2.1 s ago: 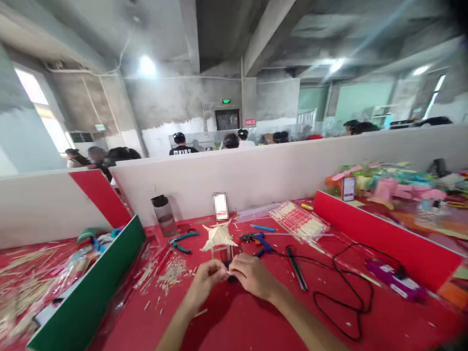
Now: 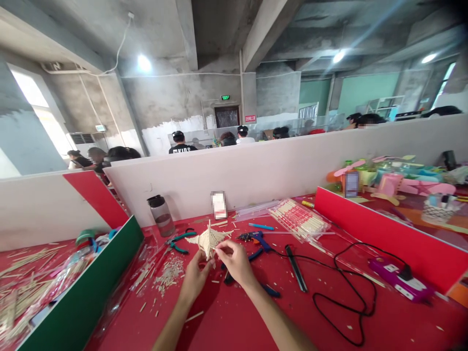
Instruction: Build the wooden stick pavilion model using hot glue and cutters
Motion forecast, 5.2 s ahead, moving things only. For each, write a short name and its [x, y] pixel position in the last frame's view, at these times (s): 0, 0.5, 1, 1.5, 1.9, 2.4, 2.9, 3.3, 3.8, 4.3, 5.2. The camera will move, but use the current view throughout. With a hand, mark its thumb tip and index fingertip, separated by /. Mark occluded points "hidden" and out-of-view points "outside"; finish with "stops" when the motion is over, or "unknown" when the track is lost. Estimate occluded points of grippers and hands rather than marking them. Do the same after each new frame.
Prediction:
blue hot glue gun: [256, 239] [256, 239] [256, 239] [256, 239] [256, 239] [256, 239] [256, 239] [256, 239] [256, 239] [256, 239] [258, 226]
short wooden stick: [213, 251] [213, 252] [212, 252] [211, 254] [210, 255] [210, 255] [210, 256] [210, 256] [213, 258] [210, 264] [206, 255]
left hand: [215, 259]/[213, 257] [214, 259]/[212, 260] [213, 261]/[211, 262] [213, 260]/[212, 262] [214, 260]/[214, 259] [214, 260]/[213, 261] [213, 260]/[213, 260] [213, 262]/[211, 262] [197, 265]/[199, 261] [207, 266]/[212, 267] [205, 262]/[206, 266]
right hand: [217, 250]/[216, 251] [214, 251]/[219, 252] [215, 250]/[221, 250] [215, 251]/[223, 251] [217, 251]/[223, 251] [215, 251]/[222, 250] [215, 251]/[222, 250] [216, 251]/[224, 251] [218, 258]/[226, 257] [212, 267]/[220, 262] [263, 232]/[263, 231]

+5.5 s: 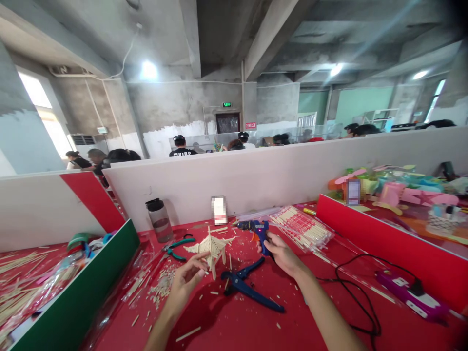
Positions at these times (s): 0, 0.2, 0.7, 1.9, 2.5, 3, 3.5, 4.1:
blue hot glue gun: [257, 229] [257, 230] [245, 258] [243, 263] [242, 266] stops
right hand: [263, 240]/[260, 239] [260, 247]/[258, 243] [241, 262]/[238, 261] [235, 267]/[237, 269] [235, 270]/[244, 274] stops

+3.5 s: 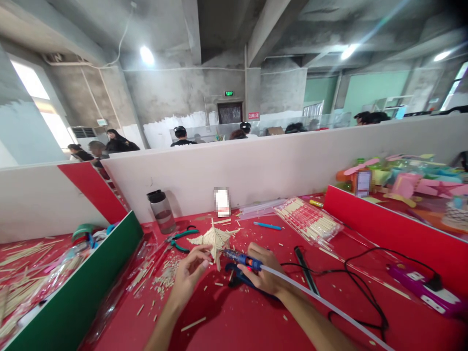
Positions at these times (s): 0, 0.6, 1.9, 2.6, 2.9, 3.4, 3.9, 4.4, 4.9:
blue hot glue gun: [247, 261] [247, 261] [248, 259] [249, 257] [251, 257] [259, 246] [272, 233] [272, 225] [266, 234]
left hand: [209, 261]/[209, 265] [209, 261]/[209, 265] [209, 261]/[210, 265] [209, 261]/[209, 265] [209, 261]/[209, 265] [209, 259]/[209, 265] [207, 258]/[207, 262] [203, 257]/[204, 260] [201, 257]/[202, 259]
right hand: [240, 265]/[249, 269] [240, 264]/[251, 269] [242, 264]/[252, 268] [243, 260]/[252, 265] [245, 260]/[253, 266] [256, 254]/[254, 262] [276, 245]/[271, 249] [272, 238]/[272, 234] [272, 242]/[274, 236]

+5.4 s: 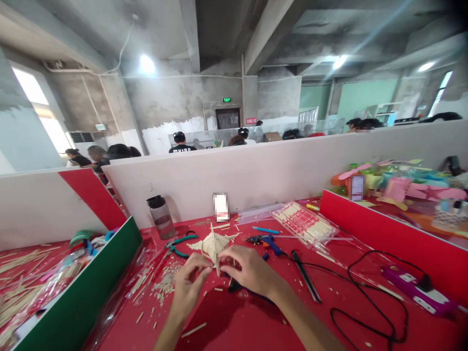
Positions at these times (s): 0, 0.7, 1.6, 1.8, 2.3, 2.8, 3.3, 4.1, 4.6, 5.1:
short wooden stick: [215, 267] [215, 264] [213, 257] stops
left hand: [209, 267]/[210, 270] [212, 266]/[213, 269] [215, 259]/[205, 268] stops
right hand: [224, 267]/[219, 263] [221, 267]/[221, 269] [224, 257]/[224, 260] [223, 257]/[223, 261] [222, 256]/[222, 260] [226, 253]/[227, 251] [227, 262]/[233, 266] [219, 255]/[218, 260] [217, 255]/[220, 261] unknown

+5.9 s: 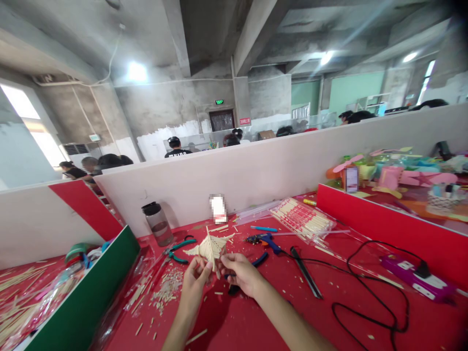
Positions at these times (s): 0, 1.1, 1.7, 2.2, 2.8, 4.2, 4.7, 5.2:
left hand: [214, 262]/[205, 271] [213, 263]/[204, 272] [208, 262]/[203, 270] [205, 265]/[202, 277] [212, 275]/[214, 274] [218, 274]/[218, 279] [218, 273]/[218, 280] [216, 277]/[218, 286]
right hand: [217, 256]/[220, 264] [216, 257]/[219, 265] [223, 264]/[225, 267] [237, 255]/[239, 261] [240, 260]/[237, 266] [239, 250]/[243, 263] [240, 253]/[231, 249] [232, 261]/[233, 267]

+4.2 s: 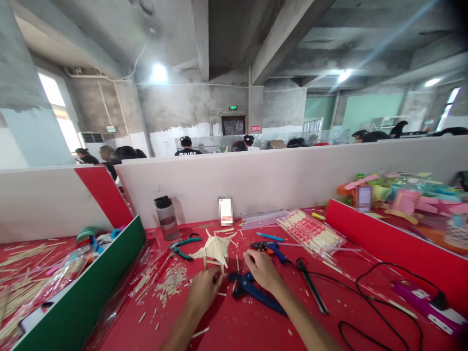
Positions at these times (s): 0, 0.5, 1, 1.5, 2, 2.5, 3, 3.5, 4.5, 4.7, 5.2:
large dark blue cutters: [252, 288] [252, 288] [252, 288] [252, 288] [252, 288] [252, 288] [252, 288] [254, 289] [264, 278] stops
small wooden stick piece: [222, 294] [222, 294] [222, 294] [222, 294] [222, 294] [222, 294] [222, 294] [222, 294] [224, 287] [224, 285] [226, 278]
left hand: [222, 274]/[220, 279] [222, 273]/[221, 280] [221, 276]/[221, 285] [230, 287]/[235, 289] [229, 292]/[225, 299] [196, 282]/[189, 292] unknown
right hand: [245, 253]/[249, 267] [246, 255]/[237, 251] [239, 262]/[239, 268] [235, 286]/[237, 288] [231, 288]/[235, 289] [247, 268]/[235, 267] [242, 262]/[244, 273] [240, 278]/[236, 272] [229, 288]/[228, 289] [229, 279]/[227, 283] [229, 277]/[227, 278]

